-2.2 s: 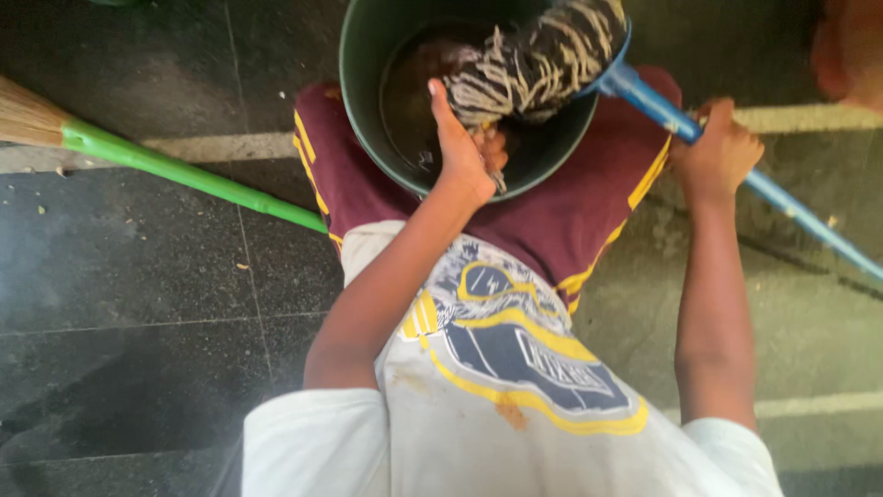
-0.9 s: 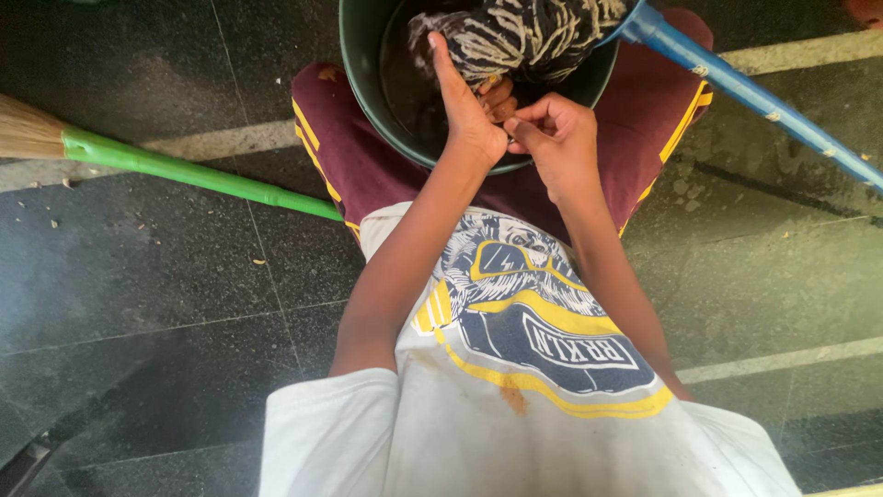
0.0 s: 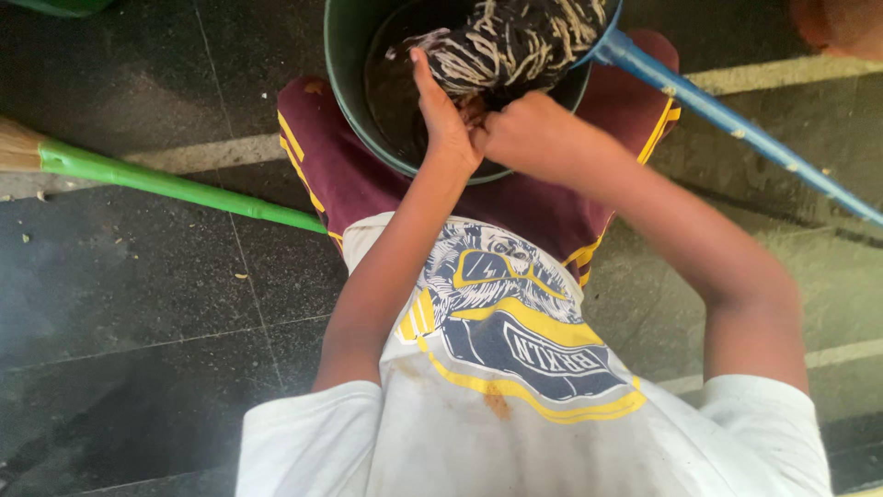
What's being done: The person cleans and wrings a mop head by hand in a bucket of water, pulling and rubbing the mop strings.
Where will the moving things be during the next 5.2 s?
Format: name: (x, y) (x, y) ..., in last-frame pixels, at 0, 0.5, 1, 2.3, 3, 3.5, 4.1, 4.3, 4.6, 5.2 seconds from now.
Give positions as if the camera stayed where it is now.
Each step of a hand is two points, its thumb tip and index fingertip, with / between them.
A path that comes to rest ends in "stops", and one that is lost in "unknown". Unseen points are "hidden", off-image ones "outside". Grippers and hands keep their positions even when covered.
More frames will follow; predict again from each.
string mop with blue handle: (613, 47) (627, 45) (660, 27) (682, 39) (689, 72) (613, 54) (611, 51) (608, 40) (610, 43) (640, 40)
left hand: (411, 53)/(461, 60) (423, 53)/(473, 75) (448, 47)/(502, 68) (525, 126)/(566, 111) (571, 62)/(596, 52) (463, 36)/(487, 7) (473, 95)/(461, 37) (476, 95)/(469, 62) (478, 82)/(481, 45) (476, 51)/outside
right hand: (503, 144)/(500, 139) (509, 144)/(514, 136) (502, 74)/(499, 58) (530, 16)/(529, 18) (549, 6)/outside (656, 118)/(658, 83) (674, 78)/(696, 90) (672, 73)/(691, 84) (673, 85)/(686, 75) (687, 115)/(693, 106)

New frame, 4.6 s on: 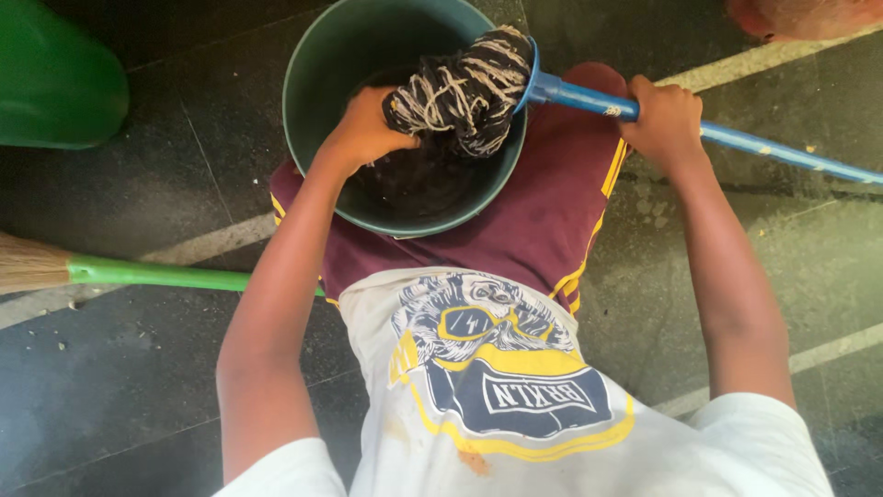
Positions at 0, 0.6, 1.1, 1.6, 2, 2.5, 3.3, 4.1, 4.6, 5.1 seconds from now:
string mop with blue handle: (544, 88) (569, 85) (584, 73) (576, 67) (585, 50) (557, 26) outside outside (531, 11) (545, 7)
left hand: (417, 143)/(417, 110) (413, 114)/(407, 71) (457, 149)/(447, 105) (432, 104)/(416, 74) (460, 123)/(451, 94) outside outside outside (507, 46)/outside (497, 38)/outside
right hand: (621, 114)/(632, 104) (634, 144)/(641, 133) (653, 109)/(664, 96) (640, 89)/(669, 88) (651, 76)/(672, 70) (642, 47)/(661, 40) (644, 31)/(659, 35) (600, 85)/(614, 87) (572, 121)/(600, 125) (575, 130)/(597, 137)

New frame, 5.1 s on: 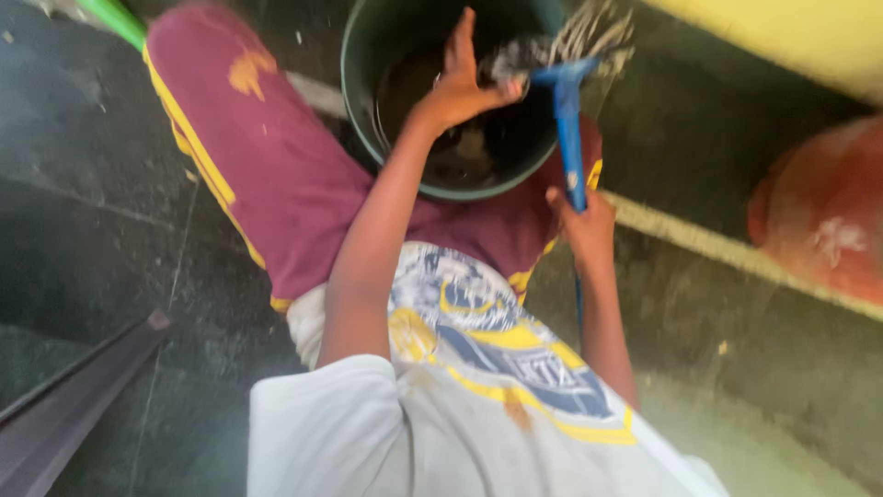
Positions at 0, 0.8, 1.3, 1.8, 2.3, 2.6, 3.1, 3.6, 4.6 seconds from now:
string mop with blue handle: (566, 80) (541, 110) (545, 126) (545, 125) (541, 109) (537, 112) (536, 116) (535, 97) (518, 118)
left hand: (518, 86)/(465, 6) (465, 69)/(515, 87) (459, 58)/(504, 51) (436, 47)/(483, 36) (428, 39)/(467, 18) (437, 19)/(399, 37) (406, 43)/(407, 63) (432, 78)/(415, 69) (335, 9)/outside
right hand: (550, 192)/(565, 206) (447, 58)/(496, 52) (469, 60)/(504, 64) (457, 48)/(498, 68) (442, 79)/(488, 19) (458, 99)/(490, 77) (465, 115)/(489, 96) (461, 113)/(484, 93) (459, 120)/(486, 102)

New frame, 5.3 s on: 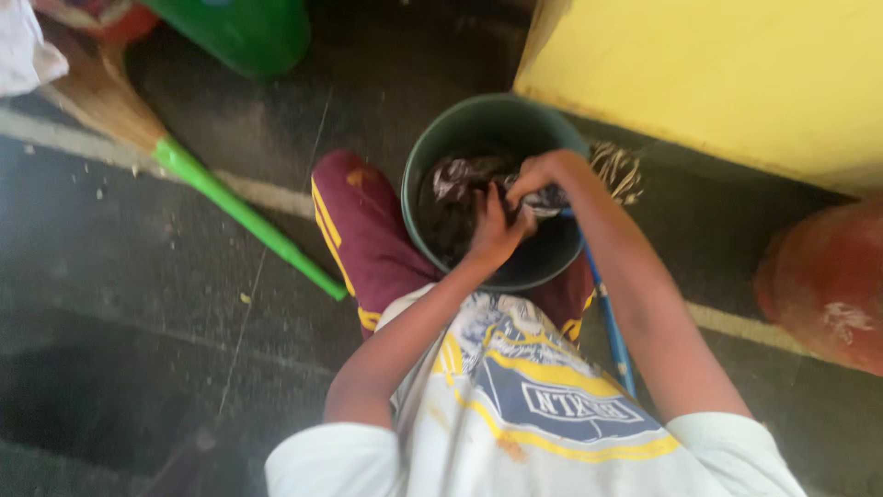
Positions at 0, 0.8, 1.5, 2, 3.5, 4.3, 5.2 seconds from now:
string mop with blue handle: (570, 211) (591, 274) (587, 239) (588, 241) (594, 242) (588, 246) (599, 245)
left hand: (543, 239)/(503, 184) (528, 263)/(551, 207) (521, 247)/(538, 227) (519, 239)/(533, 224) (516, 244)/(541, 189) (498, 247)/(542, 222) (493, 230)/(514, 174)
right hand: (514, 207)/(531, 191) (529, 258)/(564, 185) (572, 301)/(596, 292) (527, 228)/(535, 213) (539, 219)/(532, 214) (509, 221)/(522, 212) (542, 200)/(529, 192)

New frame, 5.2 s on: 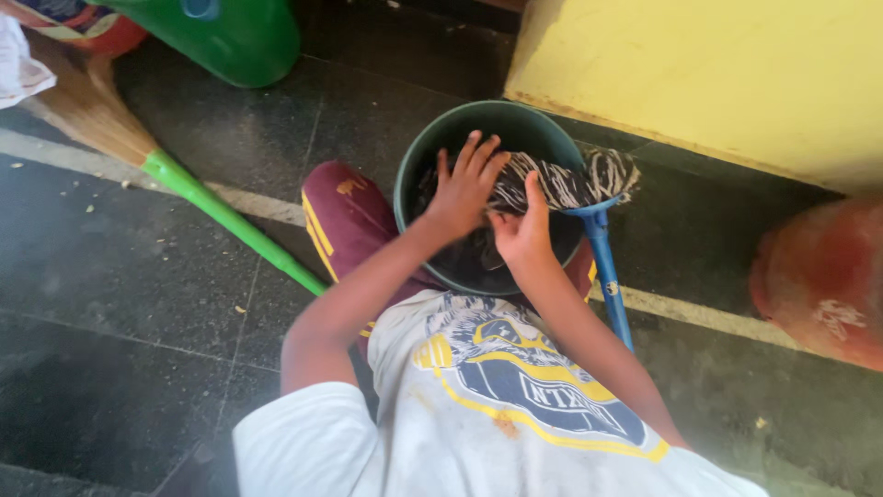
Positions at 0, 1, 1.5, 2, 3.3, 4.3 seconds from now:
string mop with blue handle: (593, 215) (605, 211) (599, 206) (596, 207) (580, 184) (576, 185)
left hand: (489, 211)/(504, 153) (498, 216)/(511, 199) (485, 168)/(482, 129) (472, 233)/(479, 151) (452, 194)/(469, 182) (420, 202)/(454, 201)
right hand: (534, 177)/(520, 172) (526, 214)/(485, 189) (475, 194)/(482, 185) (483, 180)/(473, 185) (492, 239)/(504, 193) (472, 190)/(430, 147)

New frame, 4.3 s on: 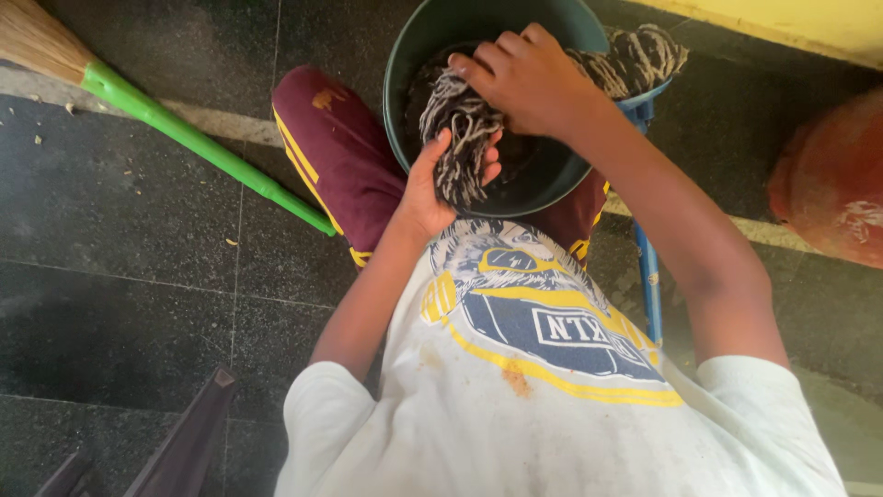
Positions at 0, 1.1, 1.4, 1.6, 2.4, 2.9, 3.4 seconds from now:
string mop with blue handle: (639, 108) (666, 110) (670, 110) (673, 109) (679, 110) (674, 118) (658, 111)
left hand: (442, 132)/(482, 129) (526, 124)/(426, 27) (510, 137)/(568, 113) (500, 116)/(599, 137) (530, 35)/outside (492, 76)/(507, 21) (461, 121)/(461, 81)
right hand: (504, 116)/(455, 58) (498, 116)/(481, 50) (501, 110)/(488, 38) (515, 94)/(501, 33) (528, 98)/(535, 10) (500, 119)/(516, 54) (573, 145)/(589, 24)

